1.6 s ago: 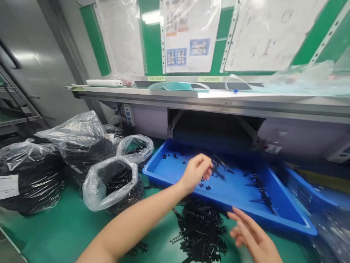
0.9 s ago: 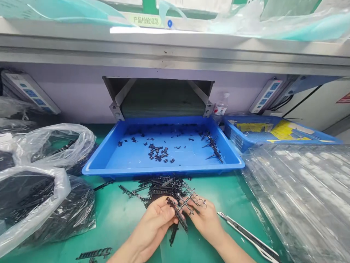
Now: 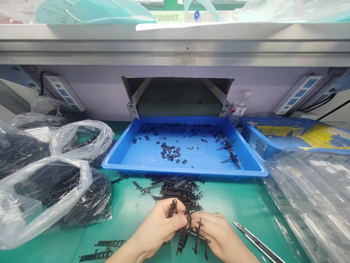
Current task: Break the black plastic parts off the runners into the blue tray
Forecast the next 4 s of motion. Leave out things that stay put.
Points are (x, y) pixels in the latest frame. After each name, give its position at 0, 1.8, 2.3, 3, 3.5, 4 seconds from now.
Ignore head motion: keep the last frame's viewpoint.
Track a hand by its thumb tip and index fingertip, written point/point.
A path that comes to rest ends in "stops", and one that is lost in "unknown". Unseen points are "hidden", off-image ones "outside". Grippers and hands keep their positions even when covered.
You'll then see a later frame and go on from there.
black plastic runner: (196, 232) hidden (224, 224) outside outside hidden
black plastic runner: (230, 152) (230, 152) (240, 148) (255, 204) (259, 201) (215, 229)
left hand: (186, 214)/(181, 216) (238, 141)/(229, 135) (250, 135)/(244, 127) (275, 204)/(273, 204) (252, 197)/(267, 193) (187, 247)/(199, 235)

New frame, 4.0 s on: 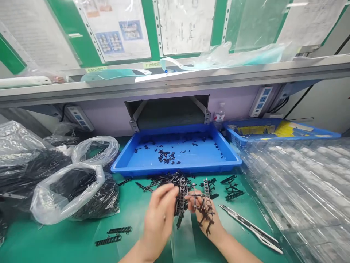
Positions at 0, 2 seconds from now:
left hand: (171, 200)/(177, 189) (214, 183)/(210, 181)

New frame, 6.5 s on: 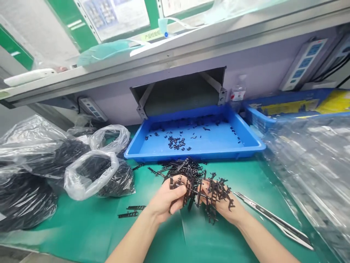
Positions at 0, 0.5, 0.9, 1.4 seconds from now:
black plastic runner: (220, 193) (214, 189) (212, 196) (217, 190)
black plastic runner: (217, 194) (211, 188) (209, 193) (215, 188)
black plastic runner: (212, 197) (208, 187) (205, 192) (211, 186)
black plastic runner: (196, 191) (196, 189) (188, 192) (200, 182)
left hand: (187, 187)/(185, 189) (173, 176)/(172, 178) (180, 183)/(181, 185) (169, 174)/(167, 178)

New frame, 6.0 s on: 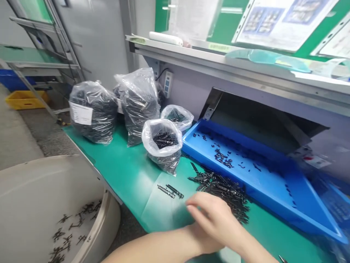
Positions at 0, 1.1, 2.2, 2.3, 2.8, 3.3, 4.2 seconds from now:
handful of small black plastic parts: (223, 158) (223, 158) (237, 154) (237, 154) (236, 153) (236, 153) (239, 157)
left hand: (231, 224)/(238, 225) (204, 187)/(205, 185) (239, 149)/(241, 152) (238, 148)/(240, 152) (237, 146)/(240, 150) (236, 145)/(239, 149) (255, 141)/(251, 150)
right hand: (190, 206)/(185, 208) (238, 170)/(234, 158) (241, 155)/(238, 152) (242, 153)/(239, 151) (245, 149)/(237, 150) (246, 148)/(238, 149) (242, 146)/(237, 151)

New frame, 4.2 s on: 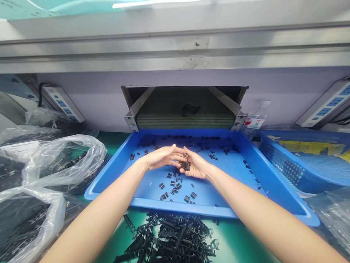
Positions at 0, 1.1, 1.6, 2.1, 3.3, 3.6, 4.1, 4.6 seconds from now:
handful of small black plastic parts: (185, 164) hidden hidden (209, 141) hidden hidden (160, 152) hidden
left hand: (179, 146)/(188, 153) (169, 164)/(169, 162) (170, 160)/(169, 163) (179, 168)/(176, 161) (173, 177)/(172, 174) (172, 166)/(171, 168) (133, 126)/(136, 131) (34, 144)/(47, 152)
right hand: (183, 148)/(177, 160) (178, 164)/(180, 163) (179, 168)/(182, 169) (206, 134)/(203, 136) (178, 160)/(180, 157) (180, 156)/(181, 157) (156, 146)/(155, 146) (29, 133)/(51, 138)

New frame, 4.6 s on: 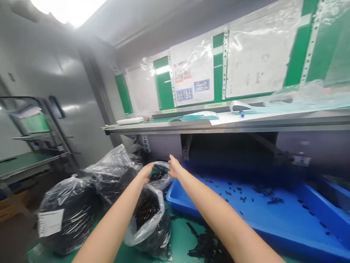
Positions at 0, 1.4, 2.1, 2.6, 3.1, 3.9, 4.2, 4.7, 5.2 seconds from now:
handful of small black plastic parts: hidden hidden hidden (272, 175) (261, 177) (242, 180) hidden hidden hidden
left hand: (155, 163)/(156, 168) (212, 178)/(212, 177) (214, 169)/(212, 167) (223, 170)/(221, 168) (225, 172)/(223, 170) (232, 175)/(234, 176) (242, 180)/(240, 182) (235, 170)/(238, 172) (241, 187)/(243, 189)
right hand: (158, 158)/(160, 161) (233, 184)/(233, 184) (251, 178)/(249, 177) (267, 166)/(264, 168) (250, 181)/(249, 180) (240, 176)/(238, 176) (231, 175)/(231, 178) (238, 175)/(244, 178) (254, 181)/(259, 185)

